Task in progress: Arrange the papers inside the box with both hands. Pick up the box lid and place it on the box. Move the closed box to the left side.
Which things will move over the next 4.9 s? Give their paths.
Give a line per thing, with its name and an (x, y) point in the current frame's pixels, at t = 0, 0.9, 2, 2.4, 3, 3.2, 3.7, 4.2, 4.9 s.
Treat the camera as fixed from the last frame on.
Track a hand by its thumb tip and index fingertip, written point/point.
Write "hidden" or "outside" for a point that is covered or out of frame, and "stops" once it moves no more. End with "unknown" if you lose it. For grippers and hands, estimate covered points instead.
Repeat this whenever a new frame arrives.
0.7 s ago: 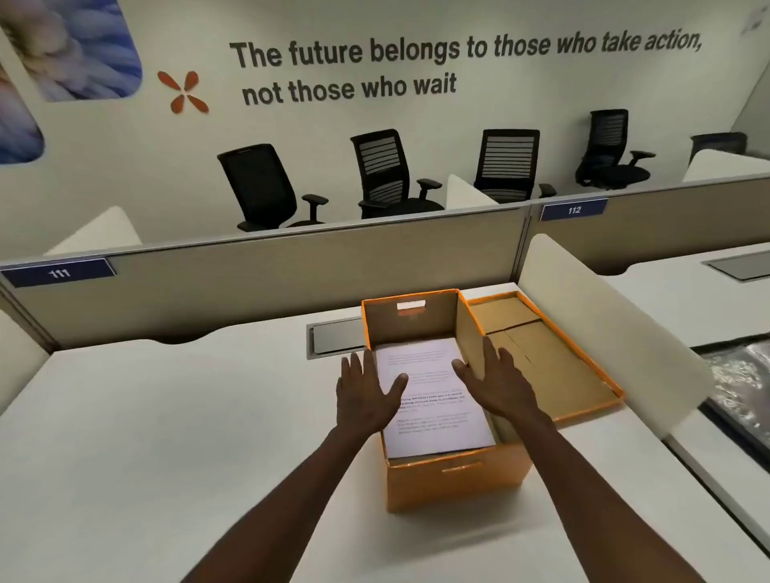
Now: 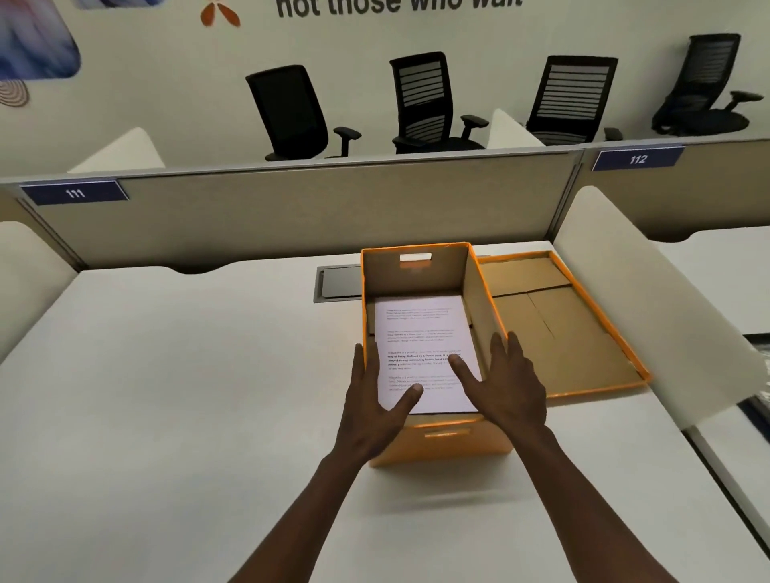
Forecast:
orange cardboard box: (431, 358) (393, 356) (417, 433) stops
orange box lid: (556, 325) (556, 325) (595, 343) (626, 334) (687, 250) (690, 201) (509, 259) (412, 334) (403, 332)
left hand: (417, 384)/(372, 336) (383, 389)/(341, 348) (536, 405)/(536, 406) (576, 396)/(568, 379) (648, 371)/(620, 332) (565, 319)/(535, 293) (405, 313)/(384, 290) (350, 368)/(322, 350) (352, 357)/(324, 344)
right hand: (450, 358)/(492, 334) (418, 364)/(451, 327) (569, 433)/(561, 424) (545, 323)/(550, 321) (674, 246)/(679, 235) (734, 197)/(734, 171) (628, 206)/(614, 191) (471, 330)/(477, 301) (458, 334)/(470, 309)

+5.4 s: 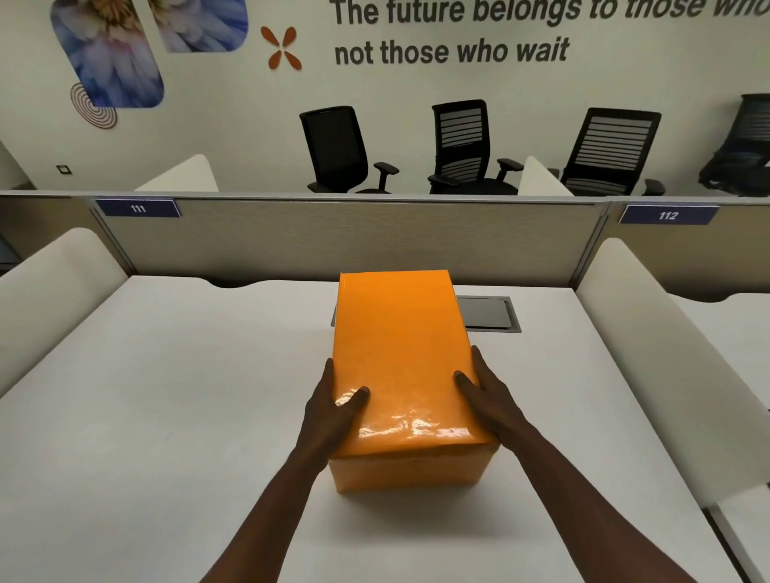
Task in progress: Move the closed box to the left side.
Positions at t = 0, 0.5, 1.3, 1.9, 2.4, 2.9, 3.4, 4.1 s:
orange cardboard box: (409, 466) (409, 466) (400, 469) (402, 475) (404, 472) (396, 483) (275, 458) (55, 393)
orange box lid: (405, 361) (401, 362) (401, 363) (400, 368) (395, 366) (388, 371) (273, 351) (74, 306)
left hand: (365, 382)/(331, 359) (371, 331)/(341, 306) (365, 330)/(333, 311) (355, 365)/(330, 345) (366, 468)/(322, 400) (358, 477)/(313, 408) (224, 448)/(181, 386) (10, 384)/outside
right hand: (458, 368)/(477, 346) (430, 367)/(456, 330) (453, 377)/(482, 347) (462, 398)/(492, 376) (446, 446)/(479, 397) (429, 476)/(468, 401) (302, 442)/(348, 373) (79, 376)/(138, 328)

